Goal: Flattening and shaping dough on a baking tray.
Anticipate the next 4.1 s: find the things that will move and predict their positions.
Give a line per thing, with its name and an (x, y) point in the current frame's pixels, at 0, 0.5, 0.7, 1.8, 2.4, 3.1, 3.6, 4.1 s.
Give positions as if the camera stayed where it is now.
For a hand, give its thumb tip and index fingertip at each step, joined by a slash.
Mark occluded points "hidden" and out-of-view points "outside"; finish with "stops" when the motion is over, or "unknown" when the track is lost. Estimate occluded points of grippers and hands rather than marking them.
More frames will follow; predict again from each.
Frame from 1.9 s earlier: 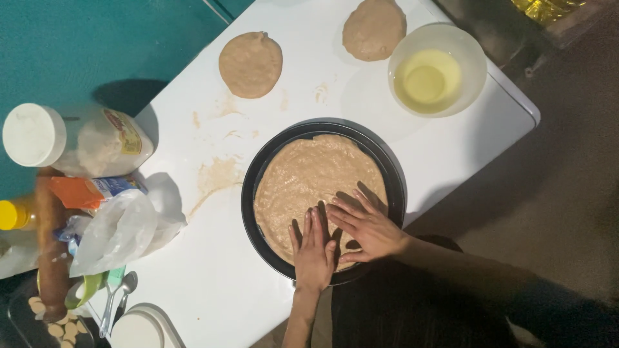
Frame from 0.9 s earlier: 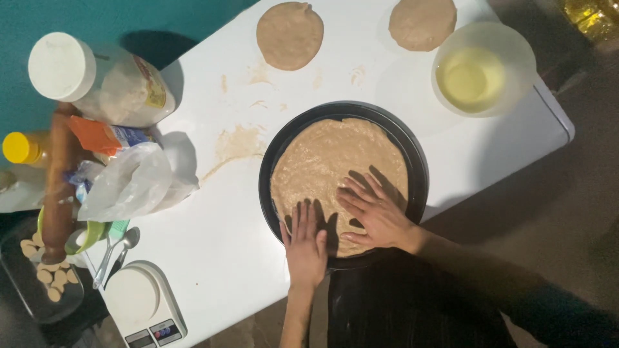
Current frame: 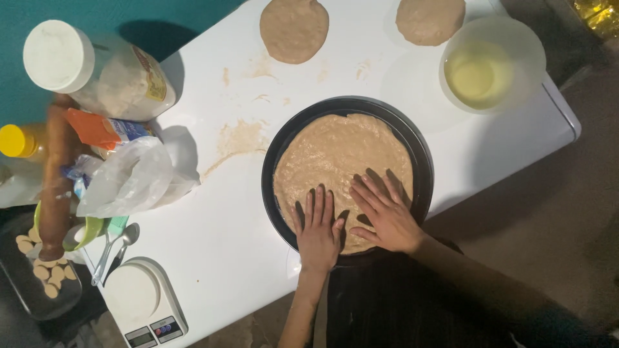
small pinch of dough: hidden hidden hidden outside outside (347, 117) (335, 182) (338, 222)
left hand: (342, 217)/(328, 191) (330, 214)/(308, 191) (328, 227)/(306, 208) (323, 36)/outside (312, 4)/outside (345, 120)/(338, 111) (337, 187)/(331, 175) (331, 223)/(329, 215)
right hand: (351, 231)/(352, 188) (347, 107)/(346, 98) (330, 29)/(327, 24) (309, 2)/outside outside (359, 124)/(344, 107) (347, 183)/(337, 173) (340, 231)/(337, 216)

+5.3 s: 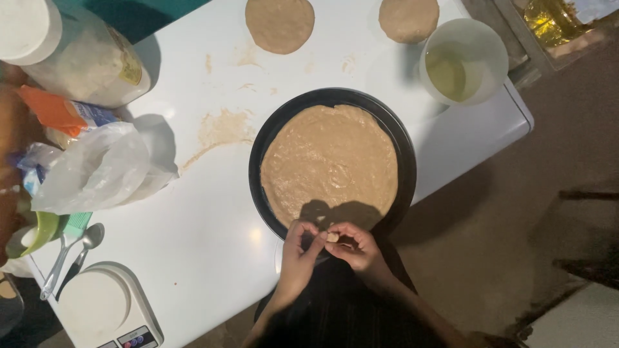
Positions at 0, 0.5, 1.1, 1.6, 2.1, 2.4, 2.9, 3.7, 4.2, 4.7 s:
small pinch of dough: (331, 237) (328, 229) (337, 227) (339, 219) (333, 178) (333, 174) hidden hidden hidden hidden
left hand: (325, 235)/(320, 232) (324, 228)/(321, 224) (331, 221)/(332, 219) (335, 221)/(334, 208) (331, 182)/(333, 166) (327, 182)/(326, 172) (310, 185)/(314, 176) (318, 194)/(313, 166) (329, 204)/(331, 178) (327, 205)/(324, 181)
right hand: (330, 247)/(328, 234) (336, 235)/(335, 226) (341, 221)/(339, 215) (343, 221)/(342, 208) (340, 177)/(339, 173) (341, 188)/(338, 173) (328, 207)/(332, 181) (324, 202)/(331, 169) (333, 210)/(343, 169) (338, 214)/(347, 177)

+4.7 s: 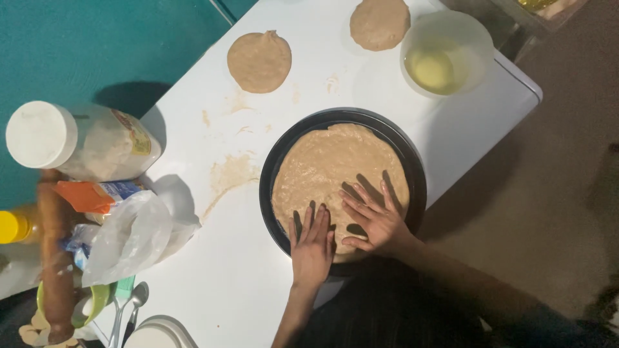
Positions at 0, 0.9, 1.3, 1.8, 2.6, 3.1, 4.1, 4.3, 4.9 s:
left hand: (332, 234)/(325, 211) (341, 226)/(320, 200) (345, 214)/(327, 192) (344, 195)/(325, 174) (335, 172)/(308, 151) (333, 172)/(306, 148) (328, 183)/(307, 149) (327, 184)/(309, 149) (333, 202)/(297, 176)
right hand: (342, 242)/(345, 203) (350, 225)/(349, 175) (368, 245)/(348, 200) (353, 222)/(333, 168) (334, 196)/(316, 146) (331, 191)/(315, 142) (351, 189)/(326, 139) (352, 190)/(328, 139) (356, 192)/(360, 135)

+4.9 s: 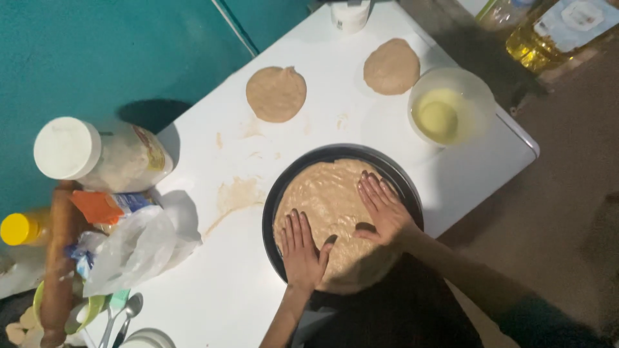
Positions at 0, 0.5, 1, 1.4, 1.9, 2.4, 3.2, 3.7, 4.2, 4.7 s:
left hand: (331, 241)/(300, 213) (328, 241)/(291, 219) (309, 243)/(336, 278) (315, 242)/(337, 282) (318, 244)/(333, 262) (316, 257)/(287, 236) (315, 225)/(302, 198) (323, 211)/(318, 181) (324, 200)/(320, 173) (268, 259)/(272, 232)
right hand: (353, 234)/(361, 183) (352, 244)/(370, 193) (359, 234)/(363, 267) (347, 249)/(353, 279) (348, 241)/(349, 271) (347, 262)/(381, 220) (347, 237)/(360, 184) (336, 231)/(342, 181) (325, 224)/(331, 174) (318, 229)/(319, 179)

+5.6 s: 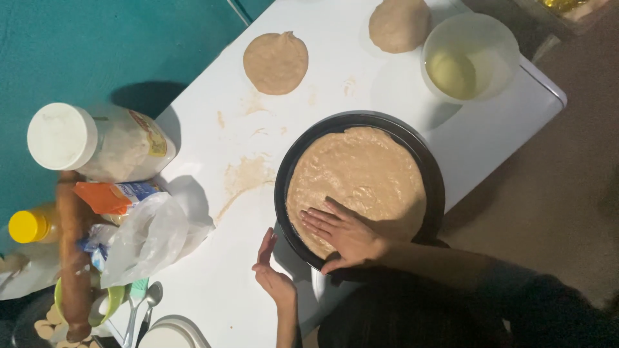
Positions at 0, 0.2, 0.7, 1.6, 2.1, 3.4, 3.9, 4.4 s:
left hand: (253, 266)/(271, 233) (254, 271)/(269, 234) (257, 267)/(273, 228) (342, 205)/(313, 179) (348, 201)/(324, 169) (400, 267)/(407, 221) (415, 235)/(410, 192) (371, 225)/(358, 190)
right hand: (322, 277)/(304, 219) (324, 279)/(305, 224) (317, 229)/(317, 175) (341, 200)/(355, 146) (355, 206)/(367, 155) (446, 197)/(473, 163) (455, 199)/(481, 170) (454, 202)/(482, 173)

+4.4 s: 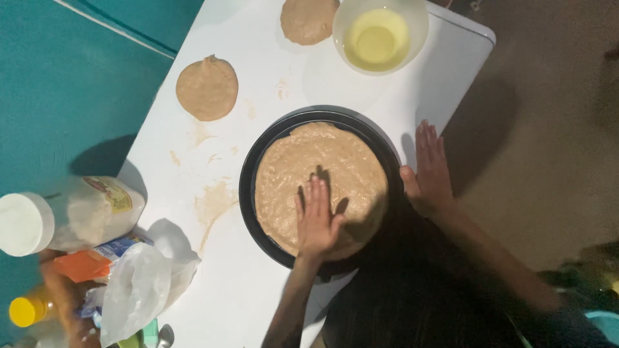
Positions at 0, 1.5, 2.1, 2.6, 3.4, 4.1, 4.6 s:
left hand: (342, 211)/(319, 182) (226, 273)/(210, 244) (231, 270)/(216, 236) (237, 269)/(224, 232) (305, 194)/(282, 167) (288, 203)/(267, 181) (392, 220)/(376, 181)
right hand: (404, 165)/(423, 128) (292, 265)/(273, 220) (284, 248)/(270, 204) (285, 230)/(272, 183) (306, 193)/(300, 145) (346, 183)/(344, 147) (413, 146)/(393, 147)

